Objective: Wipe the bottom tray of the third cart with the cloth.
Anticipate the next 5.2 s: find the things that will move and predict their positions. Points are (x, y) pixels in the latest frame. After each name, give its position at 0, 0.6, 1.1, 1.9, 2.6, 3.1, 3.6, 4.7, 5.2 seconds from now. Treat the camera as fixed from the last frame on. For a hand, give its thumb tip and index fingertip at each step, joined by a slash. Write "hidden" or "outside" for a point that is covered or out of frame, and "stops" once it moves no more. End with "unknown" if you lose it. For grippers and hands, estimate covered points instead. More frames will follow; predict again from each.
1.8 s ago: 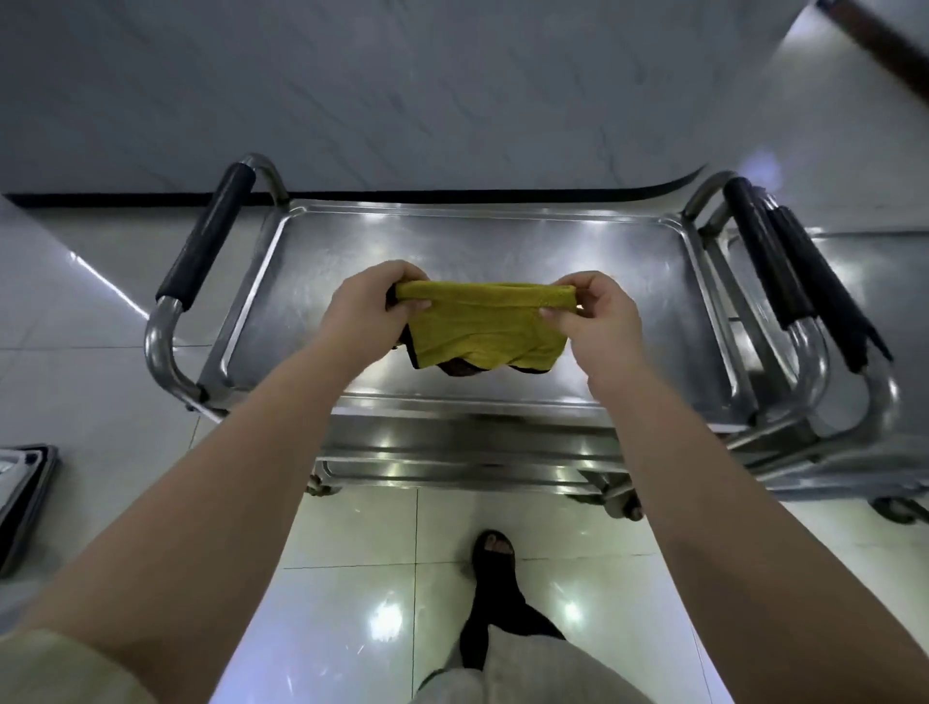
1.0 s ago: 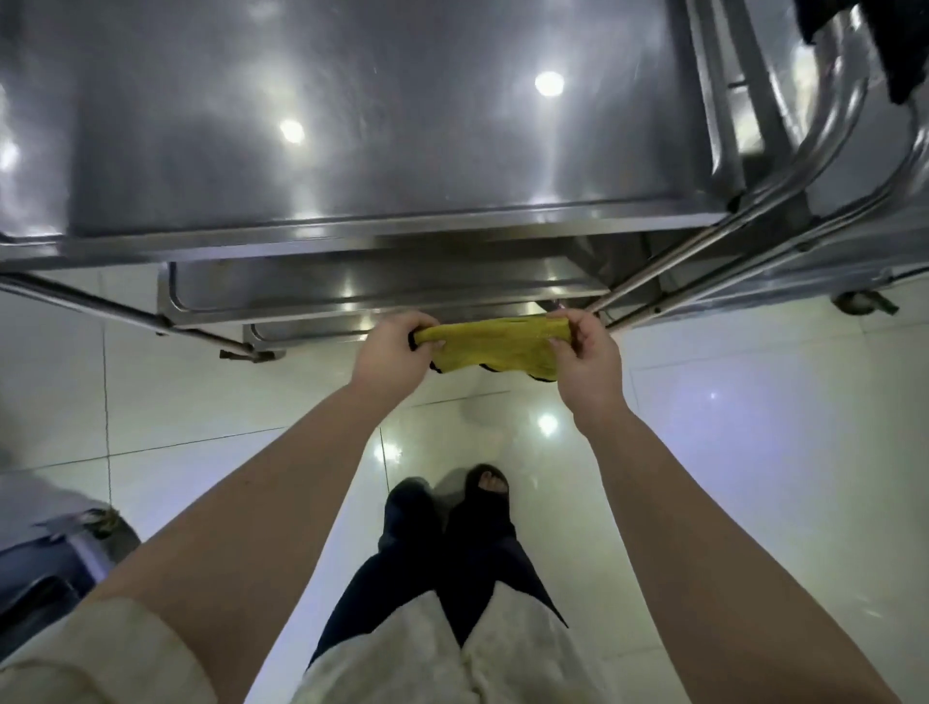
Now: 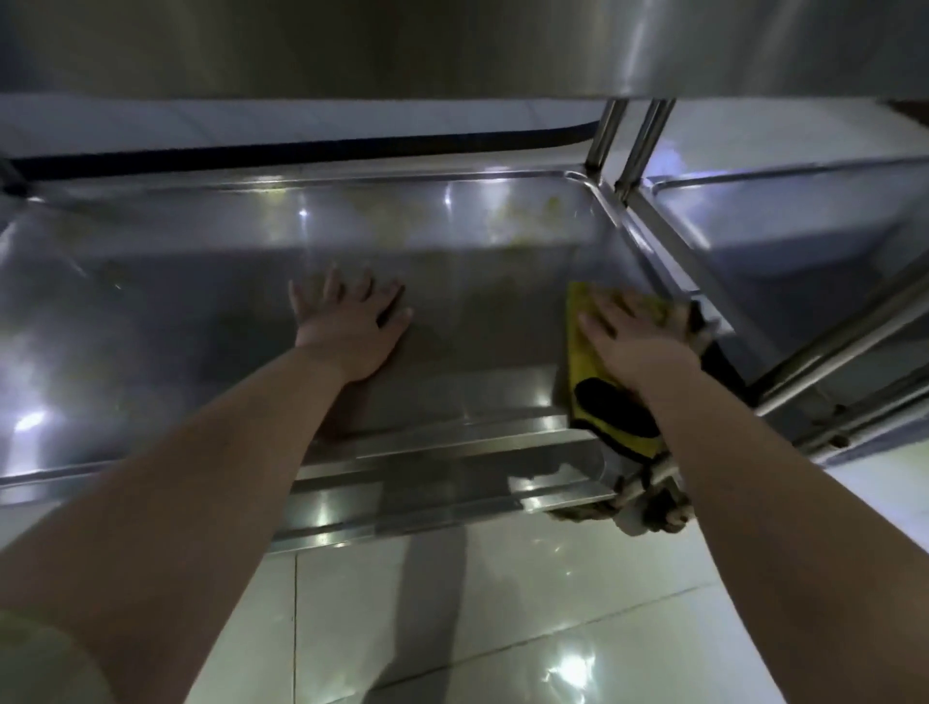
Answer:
yellow cloth with black trim: (627, 366) (483, 347) (567, 308) (569, 285) (571, 262) (414, 279) (522, 273) (598, 321) (402, 334)
left hand: (406, 310)/(398, 278) (388, 309)/(387, 273) (383, 308)/(382, 267) (356, 271)/(353, 240) (351, 270)/(349, 238) (341, 273)/(335, 237) (342, 271)/(338, 237) (257, 331)/(262, 293) (251, 338)/(256, 299)
right hand: (584, 317)/(592, 288) (394, 314)/(410, 278) (482, 276)/(504, 246) (513, 253)/(525, 224) (516, 232)/(527, 210) (343, 262)/(345, 233) (462, 246)/(468, 223) (536, 294)/(545, 270) (348, 335)/(336, 305)

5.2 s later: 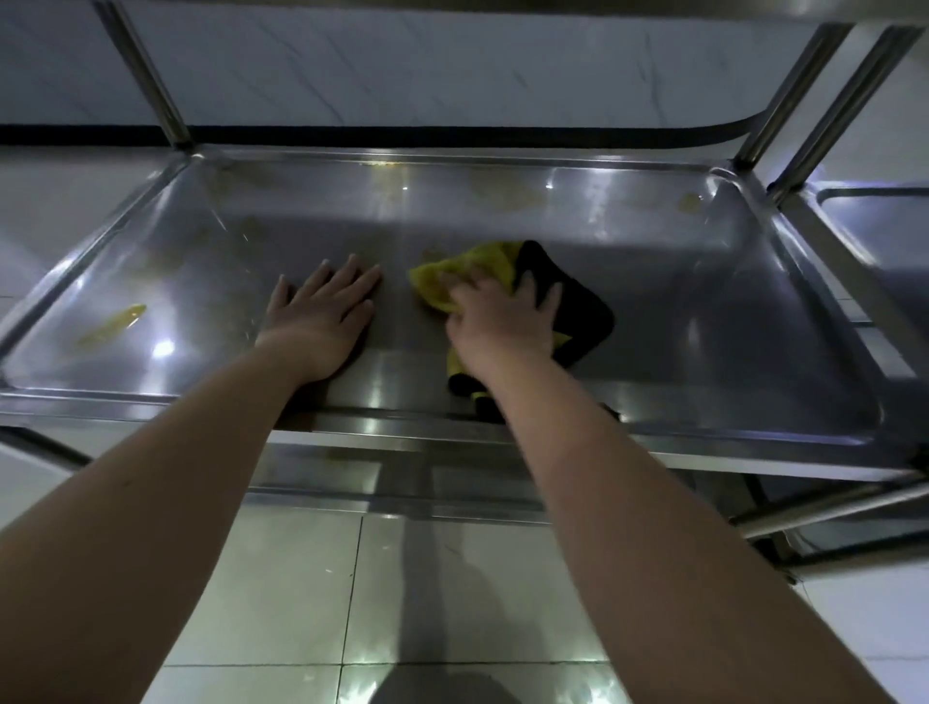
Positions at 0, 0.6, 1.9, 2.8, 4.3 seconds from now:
yellow cloth with black trim: (511, 316) (614, 314) (420, 312) (371, 284) (332, 238)
left hand: (367, 298)/(376, 262) (375, 295)/(382, 260) (262, 260)/(278, 227) (261, 272)/(274, 237) (229, 265)/(216, 227)
right hand: (458, 308)/(449, 277) (637, 267)/(641, 282) (359, 289)/(373, 258) (290, 266)/(306, 235) (274, 215)/(276, 201)

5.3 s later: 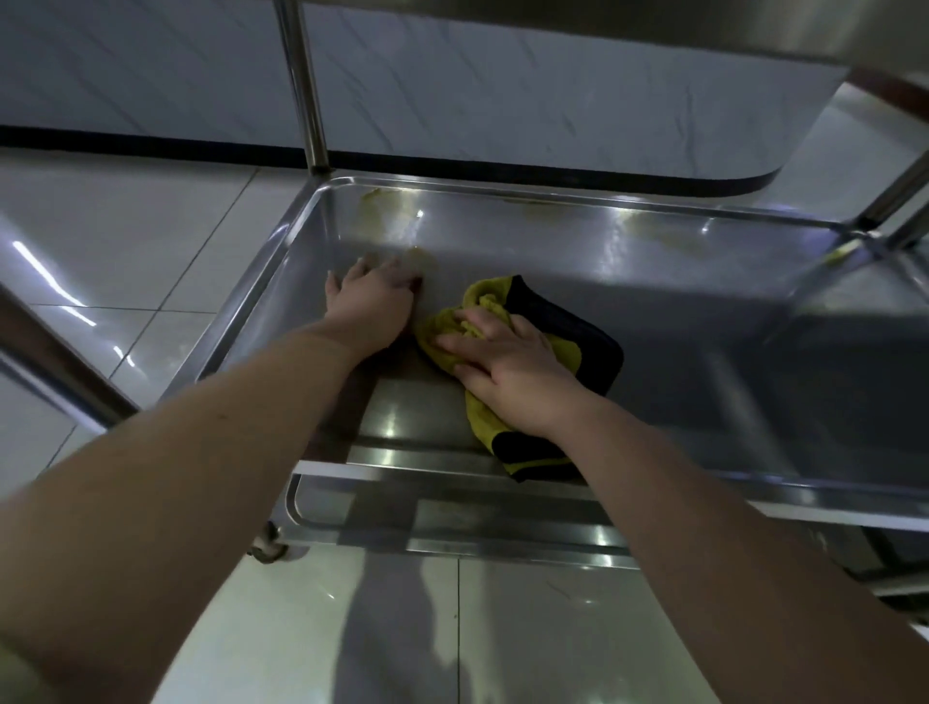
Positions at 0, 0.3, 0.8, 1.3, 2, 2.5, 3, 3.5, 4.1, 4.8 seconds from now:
yellow cloth with black trim: (523, 366) (522, 367) (461, 332) (411, 375) (414, 267) (380, 383) (309, 383) (347, 253) (339, 405) (464, 309)
left hand: (407, 290)/(420, 267) (335, 297)/(354, 265) (332, 295)/(355, 270) (309, 277)/(324, 241) (312, 280)/(322, 240) (338, 283)/(346, 250) (387, 409)/(350, 332) (428, 264)/(383, 230) (430, 433)/(395, 350) (549, 315)/(506, 271)
right hand: (452, 361)/(428, 336) (453, 359)/(422, 336) (412, 333)/(383, 316) (360, 393)/(318, 379) (352, 255)/(333, 240) (357, 311)/(340, 308) (442, 307)/(442, 277) (441, 313)/(442, 276) (446, 310)/(443, 280) (597, 306)/(599, 276)

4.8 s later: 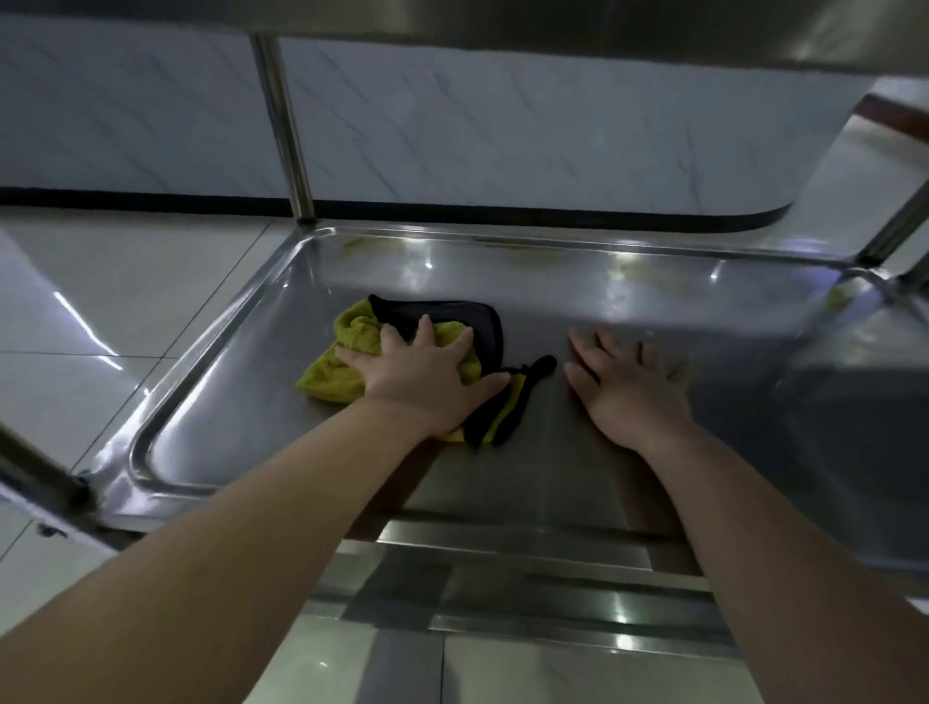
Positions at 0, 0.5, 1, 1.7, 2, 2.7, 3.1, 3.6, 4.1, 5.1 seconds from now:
yellow cloth with black trim: (421, 366) (483, 327) (501, 434) (605, 338) (631, 336) (669, 477) (659, 471) (646, 458) (651, 465) (635, 512)
left hand: (509, 372)/(470, 323) (562, 345)/(527, 307) (588, 477)/(553, 389) (701, 349)/(668, 306) (735, 354)/(696, 316) (636, 411)/(633, 382) (621, 551)/(594, 441) (595, 572)/(569, 469) (549, 508)/(566, 484) (541, 391)/(550, 339)
right hand: (568, 359)/(572, 326) (577, 356)/(576, 328) (598, 382)/(606, 336) (726, 426)/(720, 377) (724, 423)/(739, 370) (761, 419)/(746, 395) (681, 647)/(671, 492) (737, 502)/(728, 477) (766, 504)/(738, 470) (863, 442)/(806, 403)

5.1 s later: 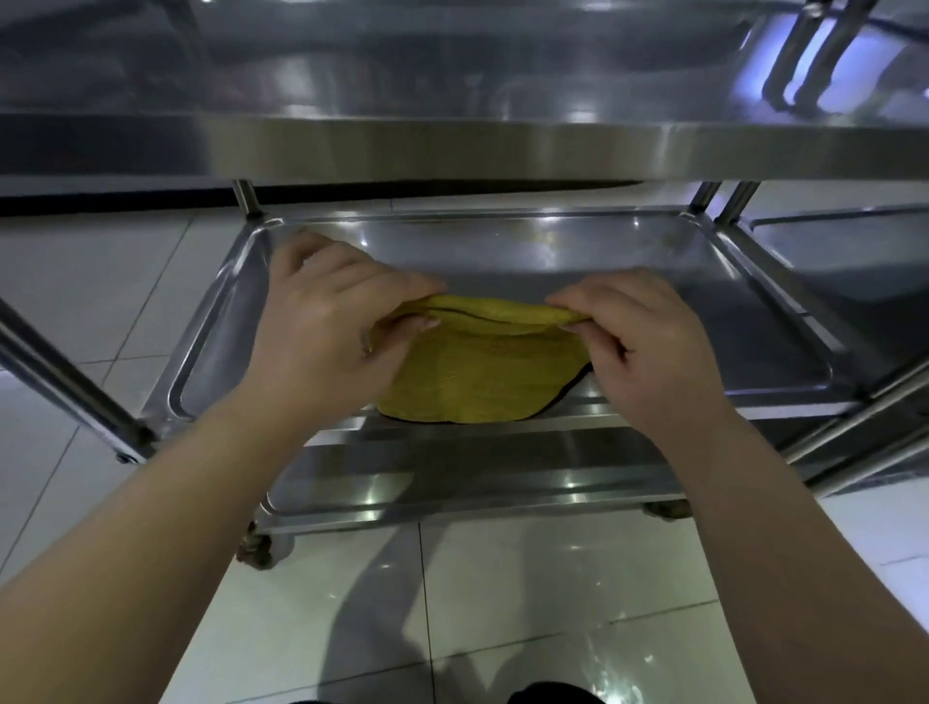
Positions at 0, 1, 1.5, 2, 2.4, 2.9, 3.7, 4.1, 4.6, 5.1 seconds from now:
yellow cloth with black trim: (482, 357) (608, 473) (597, 451) (586, 429) (543, 430) (615, 406) (549, 408) (650, 417) (541, 444) (481, 452)
left hand: (428, 305)/(432, 283) (572, 474)/(568, 465) (530, 448)/(530, 423) (516, 444)/(517, 412) (512, 432)/(519, 396) (513, 415)/(512, 392) (508, 416)/(505, 393) (507, 416)/(506, 393) (453, 436)/(461, 410) (388, 461)/(388, 432)
right hand: (579, 313)/(556, 299) (627, 438)/(616, 411) (554, 446)/(569, 421) (554, 426)/(562, 406) (515, 433)/(511, 410) (585, 397)/(592, 381) (527, 408)/(525, 391) (622, 407)/(631, 393) (512, 446)/(513, 425) (450, 459)/(453, 437)

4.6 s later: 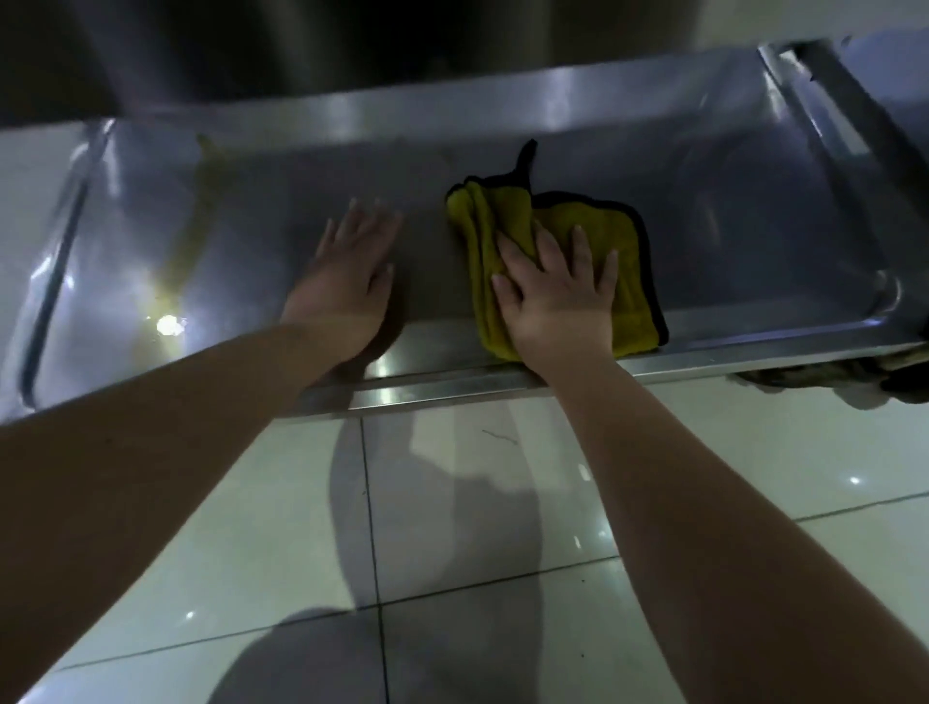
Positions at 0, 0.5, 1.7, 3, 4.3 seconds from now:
yellow cloth with black trim: (557, 267) (439, 288) (314, 319) (122, 339) (155, 251)
left hand: (379, 259)/(393, 206) (254, 314)/(251, 259) (391, 325)/(383, 273) (222, 337)/(201, 282) (258, 247)/(240, 211)
right hand: (498, 273)/(501, 234) (377, 303)/(387, 264) (399, 311)/(407, 266) (335, 295)/(347, 244) (363, 290)/(362, 242)

